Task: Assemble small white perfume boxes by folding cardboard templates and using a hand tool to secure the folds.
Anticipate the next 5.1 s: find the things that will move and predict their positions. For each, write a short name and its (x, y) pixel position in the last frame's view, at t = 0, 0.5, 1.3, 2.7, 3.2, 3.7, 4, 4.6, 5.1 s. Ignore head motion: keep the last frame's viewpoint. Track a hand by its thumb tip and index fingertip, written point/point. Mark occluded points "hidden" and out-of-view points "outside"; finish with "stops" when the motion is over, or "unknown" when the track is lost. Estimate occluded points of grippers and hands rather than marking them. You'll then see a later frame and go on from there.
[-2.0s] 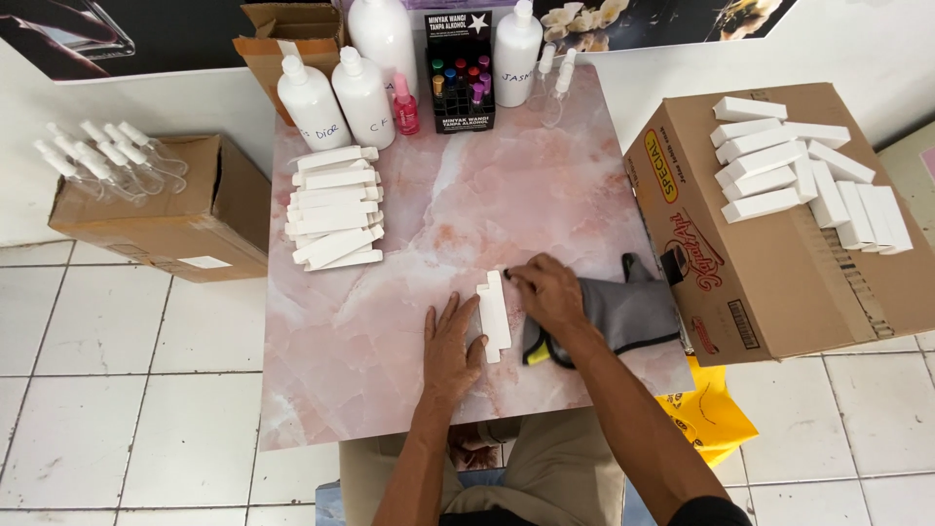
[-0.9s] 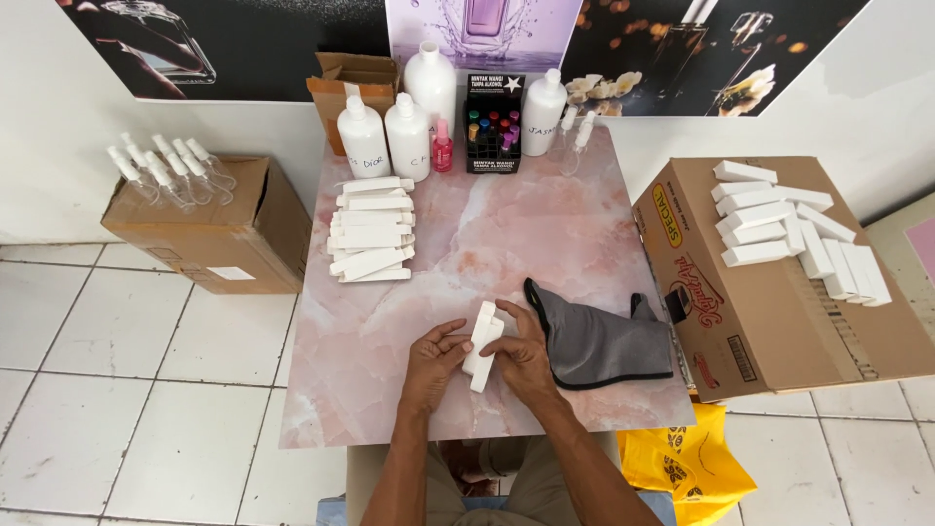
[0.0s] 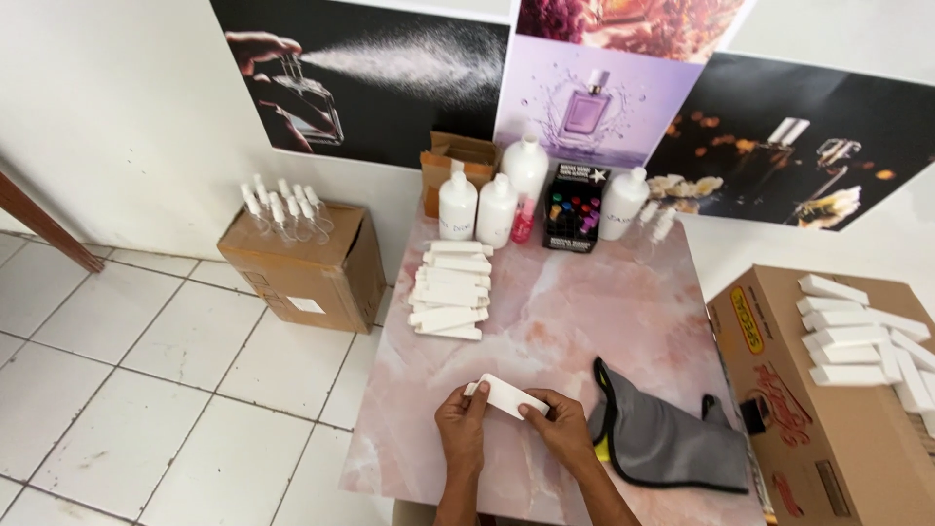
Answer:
small white perfume box: (508, 397) (455, 338) (474, 321) hidden (584, 363) stops
small white perfume box: (849, 376) (849, 376) (849, 376) (770, 383) (735, 391) (582, 406) (542, 402) (539, 420) (532, 407)
left hand: (485, 384)/(489, 386) (441, 345)/(436, 340) (439, 339)/(422, 328) (767, 405)/(756, 374) (727, 395)/(739, 379) (576, 398)/(566, 375) (546, 402)/(532, 372) (547, 436)/(547, 409) (538, 402)/(523, 381)
right hand: (521, 408)/(520, 394) (483, 350)/(494, 335) (493, 351)/(502, 334) (808, 414)/(831, 388) (776, 415)/(783, 387) (610, 431)/(615, 411) (551, 432)/(559, 419) (552, 434)/(556, 413) (547, 436)/(558, 421)

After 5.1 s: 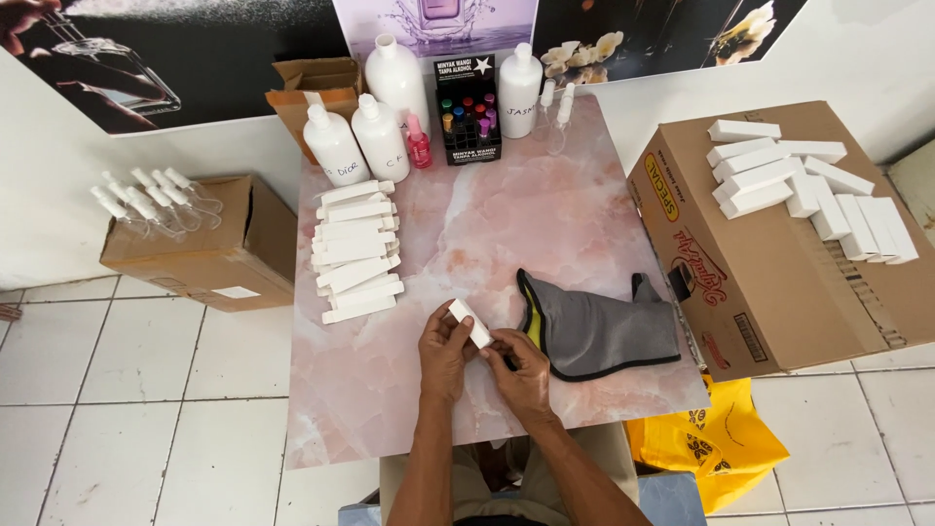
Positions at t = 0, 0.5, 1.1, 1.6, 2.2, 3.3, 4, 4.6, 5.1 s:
small white perfume box: (470, 323) (470, 329) (469, 333) (469, 338) (468, 337) (467, 339) (476, 343) (475, 331) (475, 334)
left hand: (470, 318)/(456, 302) (466, 320)/(453, 311) (472, 319)/(455, 312) (474, 322)/(457, 314) (469, 323)/(452, 318) (462, 322)/(445, 317) (498, 342)/(491, 326) (476, 349)/(478, 315) (474, 338)/(471, 317)
right hand: (484, 347)/(491, 331) (481, 352)/(493, 336) (481, 353)/(495, 344) (477, 358)/(495, 351) (480, 354)/(495, 348) (472, 360)/(495, 359) (504, 343)/(503, 328) (489, 348)/(496, 334) (487, 352)/(501, 329)

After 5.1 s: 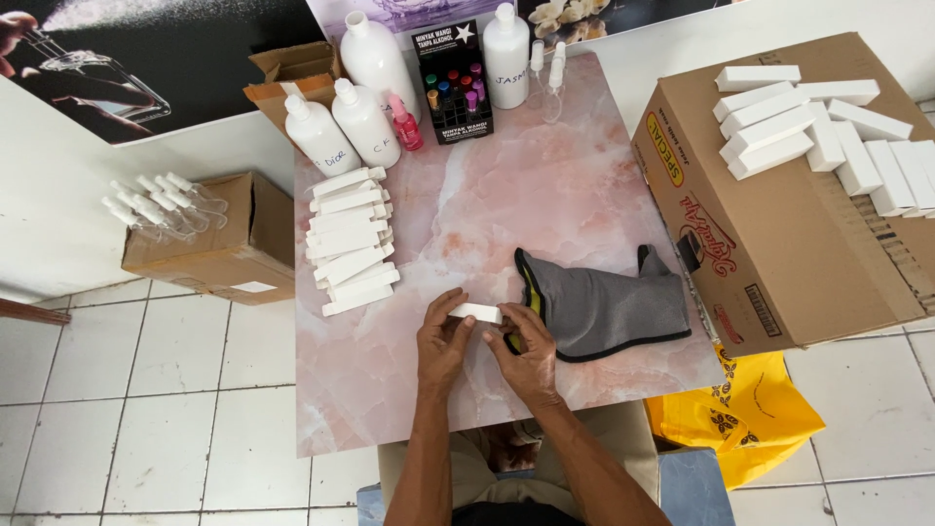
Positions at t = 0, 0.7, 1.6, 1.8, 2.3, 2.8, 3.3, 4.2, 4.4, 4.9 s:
left hand: (473, 317)/(468, 296) (470, 310)/(460, 293) (473, 299)/(468, 296) (468, 301)/(460, 289) (468, 298)/(469, 303) (467, 287)/(472, 307) (466, 290)/(463, 302) (468, 287)/(461, 300) (461, 288)/(457, 302) (457, 297)/(450, 301)
right hand: (486, 331)/(499, 307) (484, 330)/(499, 315) (480, 333)/(495, 309) (481, 333)/(495, 315) (478, 332)/(493, 315) (481, 332)/(498, 317) (478, 332)/(494, 321) (468, 338)/(493, 351) (470, 336)/(497, 345) (485, 324)/(489, 317)

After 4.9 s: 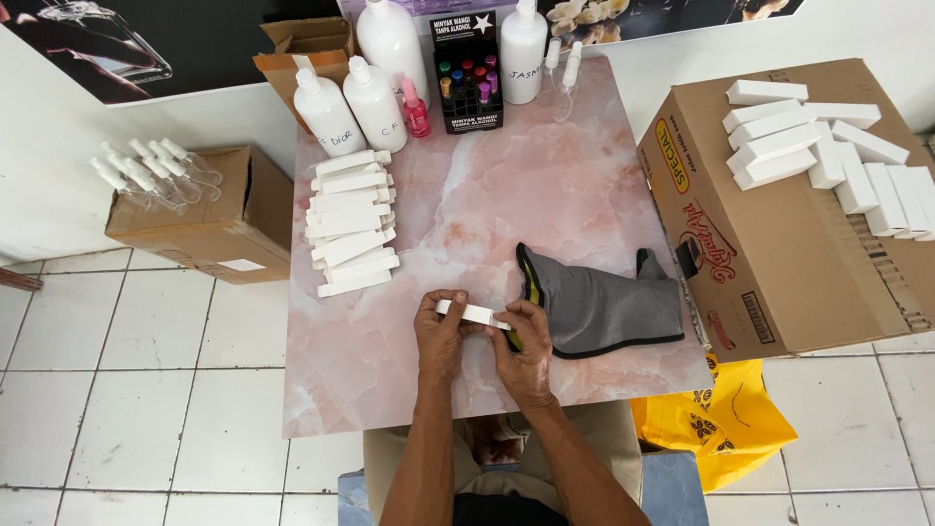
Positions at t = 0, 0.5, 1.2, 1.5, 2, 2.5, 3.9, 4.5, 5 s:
small white perfume box: (470, 313) (470, 310) (468, 310) (470, 315) (477, 313) (485, 307) (493, 310) (486, 303) (482, 305)
right hand: (491, 323)/(496, 316) (493, 322)/(494, 313) (499, 323)/(491, 311) (496, 326)/(485, 314) (495, 326)/(501, 320) (517, 317)/(517, 305) (525, 313)/(520, 315) (517, 315)/(509, 323) (518, 312)/(507, 316)

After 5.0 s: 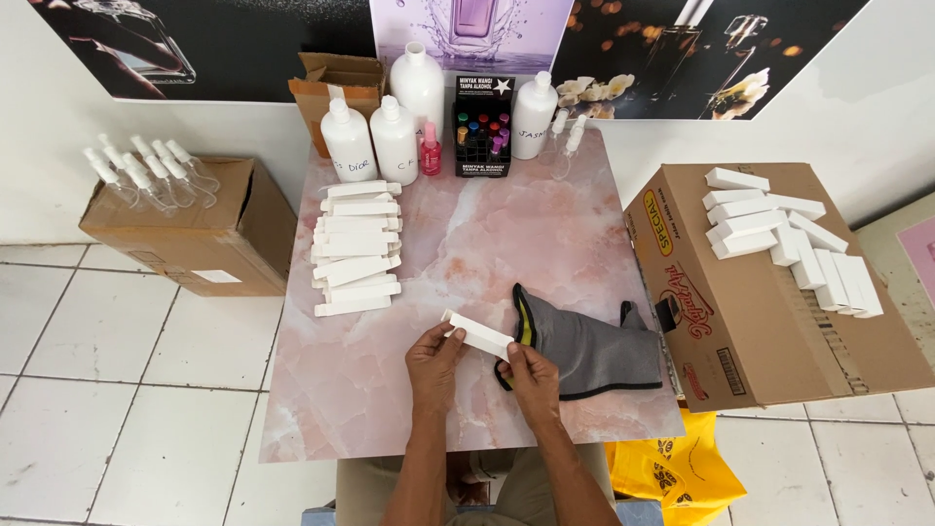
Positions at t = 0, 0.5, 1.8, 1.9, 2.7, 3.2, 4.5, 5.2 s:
small white perfume box: (479, 335) (474, 333) (473, 326) (474, 325) (470, 316) (470, 315) (468, 311) (472, 303)
grey and yellow cloth: (586, 349) (586, 349) (588, 342) (579, 335) (556, 327) (550, 298) stops
right hand: (512, 345)/(500, 348) (500, 339)/(507, 330) (511, 323)/(511, 315) (503, 329)/(498, 320) (482, 361)/(481, 360) (475, 302)/(468, 300) (471, 282)/(472, 276) (476, 307)/(463, 306)

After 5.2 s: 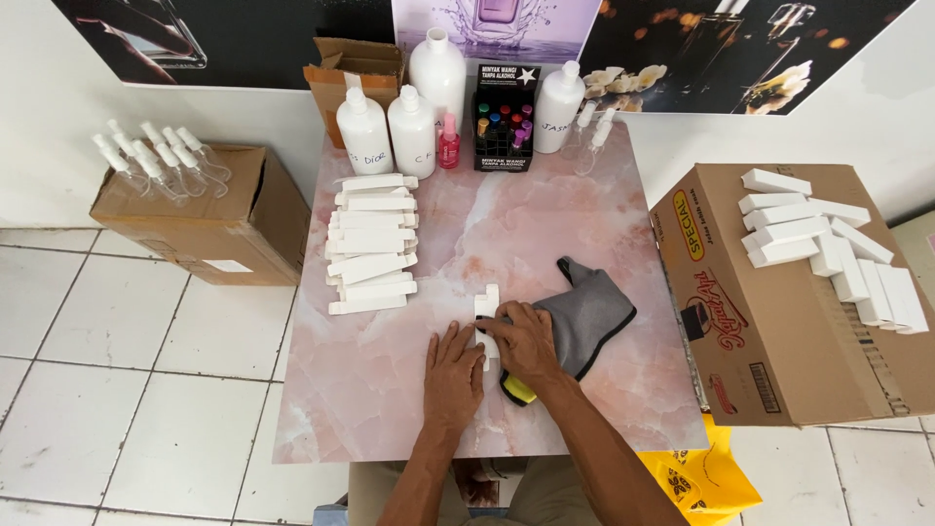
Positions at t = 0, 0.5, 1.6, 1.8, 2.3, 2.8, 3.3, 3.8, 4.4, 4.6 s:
grey and yellow cloth: (576, 320) (573, 305) (582, 319) (585, 325) (582, 325) (576, 316) (578, 343) (577, 353) (586, 359) (586, 338)
left hand: (482, 356)/(485, 348) (479, 356)/(481, 348) (479, 350)/(473, 336) (481, 352)/(474, 344) (477, 357)/(476, 341) (474, 360)/(465, 318) (466, 358)/(464, 316) (469, 354)/(470, 321) (482, 359)/(479, 330) (483, 357)/(487, 340)
right hand: (492, 328)/(477, 326) (496, 293)/(488, 286) (493, 328)/(489, 327) (496, 343)/(491, 343) (495, 345)/(486, 345) (487, 325)/(479, 322) (489, 364)/(481, 362) (492, 383)/(479, 381) (500, 356)/(490, 352) (499, 328)/(489, 324)

